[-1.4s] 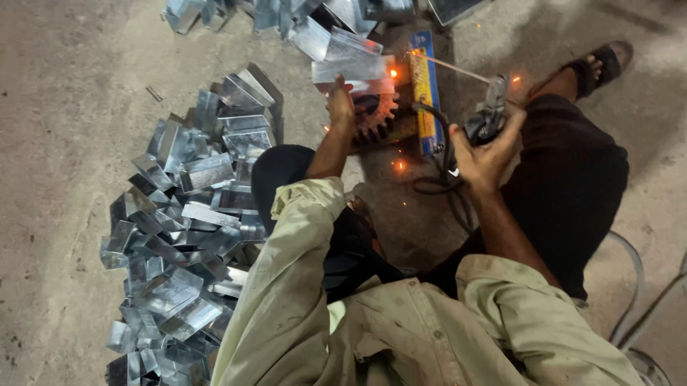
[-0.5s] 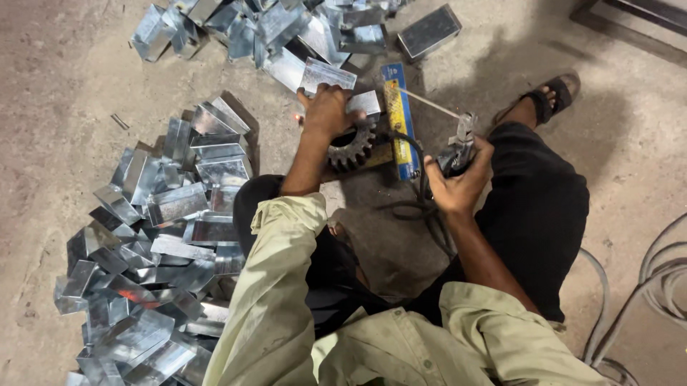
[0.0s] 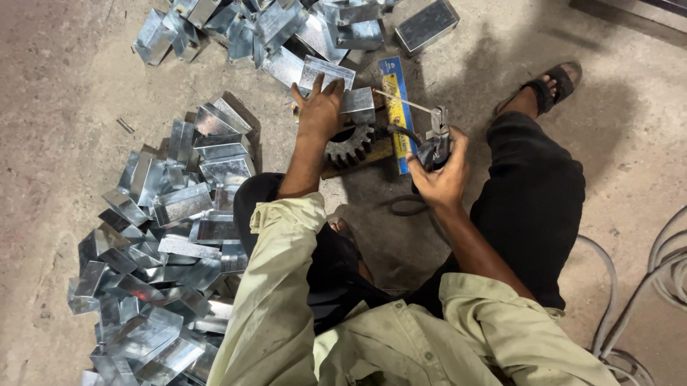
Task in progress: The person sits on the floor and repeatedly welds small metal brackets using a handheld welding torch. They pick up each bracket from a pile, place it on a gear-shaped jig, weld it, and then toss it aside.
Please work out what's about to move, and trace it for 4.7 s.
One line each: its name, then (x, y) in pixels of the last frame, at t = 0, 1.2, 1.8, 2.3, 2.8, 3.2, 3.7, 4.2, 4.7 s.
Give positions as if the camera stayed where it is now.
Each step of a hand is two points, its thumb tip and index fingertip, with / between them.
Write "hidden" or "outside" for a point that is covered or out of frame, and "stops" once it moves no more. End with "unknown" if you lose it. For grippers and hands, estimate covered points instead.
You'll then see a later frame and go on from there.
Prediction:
welding electrode holder with rod: (435, 147) (436, 143) (439, 144) (460, 139) (466, 150) (470, 141) (440, 156) (452, 172) (454, 162)
galvanized metal bracket: hidden hidden hidden hidden hidden hidden (251, 279) (222, 234) (298, 97)
left hand: (338, 115)/(340, 79) (307, 93)/(300, 74) (308, 99)/(297, 71) (347, 118)/(336, 80) outside (268, 287)/(241, 284) (261, 269)/(245, 263) (241, 230)/(239, 233) (295, 126)/(274, 83)
right hand: (409, 153)/(444, 128) (411, 154)/(444, 127) (414, 153)/(447, 126) (431, 143)/(473, 125) (438, 150)/(472, 136) (457, 143)/(465, 137) (446, 150)/(431, 148) (454, 164)/(440, 166) (437, 168)/(459, 144)

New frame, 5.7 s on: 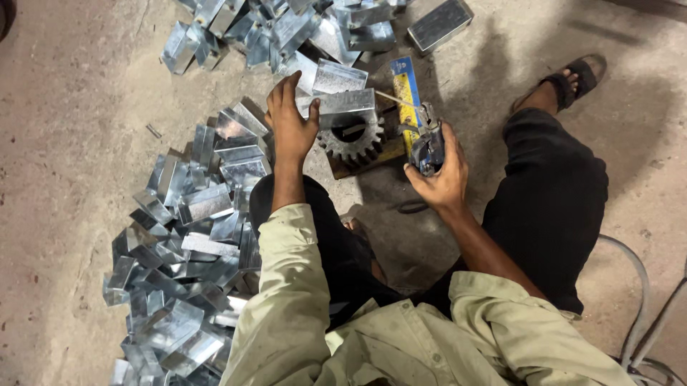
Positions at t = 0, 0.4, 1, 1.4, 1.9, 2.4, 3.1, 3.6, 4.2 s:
welding electrode holder with rod: (428, 144) (429, 145) (427, 144) (430, 145) (432, 142) (453, 136) (433, 143) (424, 149) (425, 147)
galvanized metal bracket: (337, 108) (335, 109) (338, 108) (335, 104) (335, 107) (344, 108) (341, 93) (335, 93) (335, 93)
left hand: (317, 104)/(297, 72) (302, 99)/(288, 75) (302, 97)/(291, 77) (301, 96)/(293, 77) (292, 91)/(269, 68) (351, 115)/(338, 90) (338, 93)/(337, 100) (259, 83)/(268, 87) (252, 80)/(262, 90)
right hand: (409, 165)/(444, 121) (408, 162)/(445, 122) (408, 163)/(441, 121) (410, 166)/(441, 122) (415, 163)/(449, 119) (423, 157)/(467, 116) (415, 163)/(449, 122) (411, 166)/(437, 124) (411, 167)/(437, 122)

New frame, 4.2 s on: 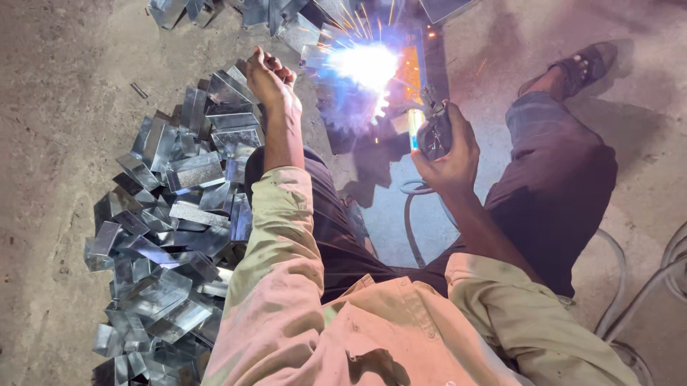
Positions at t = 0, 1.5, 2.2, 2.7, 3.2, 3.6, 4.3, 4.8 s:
welding electrode holder with rod: (435, 129) (454, 118) (443, 123) (442, 122) (439, 120) (444, 121) (450, 116) (454, 119)
galvanized metal bracket: (341, 66) (339, 76) (356, 75) (354, 72) (357, 76) (357, 74) (358, 72) (354, 80)
left hand: (254, 47)/(264, 58) (338, 71)/(346, 64) (342, 60)/(340, 42) (329, 55)/(325, 37) (329, 56)/(328, 41) (331, 56)/(329, 40) (317, 49)/(311, 31) (348, 95)/(348, 66)
right hand: (418, 149)/(449, 103) (427, 142)/(467, 99) (421, 139)/(461, 99) (419, 139)/(462, 96) (417, 138)/(459, 97) (420, 138)/(457, 96) (424, 135)/(468, 94) (426, 137)/(472, 97)

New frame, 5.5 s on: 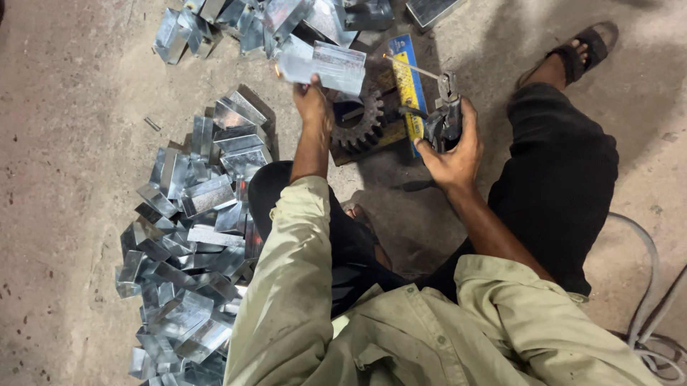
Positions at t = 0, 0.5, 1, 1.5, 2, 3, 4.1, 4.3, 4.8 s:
welding electrode holder with rod: (445, 119) (426, 126) (433, 124) (431, 122) (431, 123) (455, 112) (457, 120) (459, 123) (461, 134)
galvanized metal bracket: (320, 70) (331, 77) (334, 75) (333, 79) (333, 80) (336, 79) hidden hidden hidden
left hand: (316, 77)/(306, 71) (328, 79)/(327, 83) (310, 70)/(313, 78) (288, 70)/(292, 81) (289, 70)/(293, 80) (296, 75)/(300, 84) (233, 142)/(211, 128) (290, 255)/(273, 253) (301, 248)/(285, 245)
right hand: (420, 139)/(460, 96) (410, 147)/(441, 101) (411, 143)/(447, 97) (412, 145)/(447, 99) (412, 145)/(445, 99) (425, 135)/(462, 90) (430, 138)/(468, 98) (432, 137)/(470, 98) (438, 150)/(466, 107)

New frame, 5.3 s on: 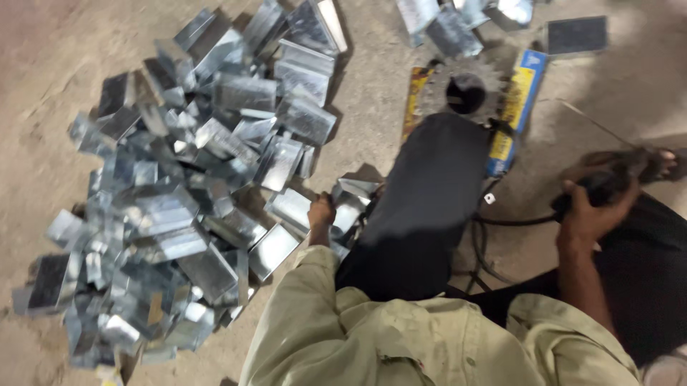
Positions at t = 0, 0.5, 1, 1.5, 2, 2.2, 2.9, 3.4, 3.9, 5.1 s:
welding electrode holder with rod: (606, 184) (592, 179) (594, 175) (578, 164) (589, 165) (584, 163) (580, 163) (585, 163) (605, 165) (601, 159)
galvanized metal bracket: (346, 211) (432, 44) (482, 76) (494, 78) (524, 75) (527, 77) (529, 79) (525, 79) (520, 76) (490, 81)
left hand: (329, 197)/(327, 192) (400, 47)/(418, 14) (478, 71)/(487, 60) (481, 99)/(503, 49) (472, 67)/(499, 27) (466, 48)/(485, 10) (470, 42)/(482, 7) (468, 35)/(481, 2) (493, 79)/(506, 48) (488, 66)/(494, 55)
right hand: (564, 191)/(624, 171) (561, 175)/(619, 168) (556, 174)/(615, 160) (547, 169)/(608, 149) (555, 166)/(624, 148) (554, 169)/(623, 148) (553, 170)/(613, 147) (557, 170)/(620, 146) (567, 168)/(643, 150) (566, 162)/(632, 143)

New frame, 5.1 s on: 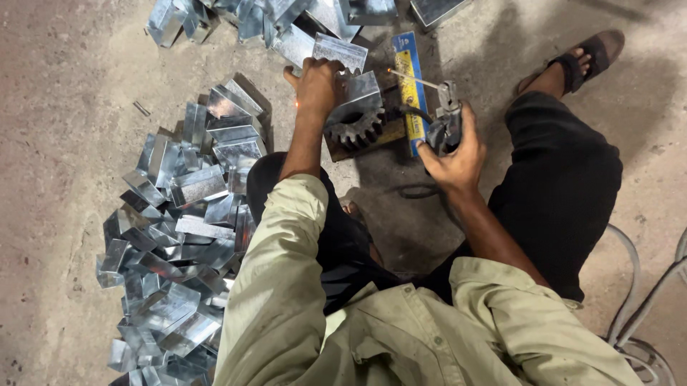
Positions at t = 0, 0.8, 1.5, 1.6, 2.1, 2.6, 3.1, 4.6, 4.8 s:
welding electrode holder with rod: (447, 124) (429, 132) (428, 133) (428, 133) (442, 128) (447, 124) (450, 128) (420, 129) (420, 126)
galvanized metal bracket: (343, 99) (340, 101) (340, 102) (341, 101) (342, 96) (347, 96) (352, 110) (341, 84) (339, 82)
left hand: (342, 83)/(342, 72) (306, 75)/(303, 64) (313, 75)/(310, 68) (313, 75)/(309, 68) (347, 93)/(326, 65) (353, 110)/(349, 98) (329, 96)/(330, 93) (286, 65)/(280, 56) (283, 64)/(279, 55)
right hand: (423, 141)/(461, 99) (408, 148)/(443, 106) (406, 149)/(435, 106) (405, 149)/(433, 107) (416, 143)/(459, 103) (421, 140)/(462, 100) (424, 143)/(465, 103) (403, 145)/(435, 101) (403, 146)/(435, 101)

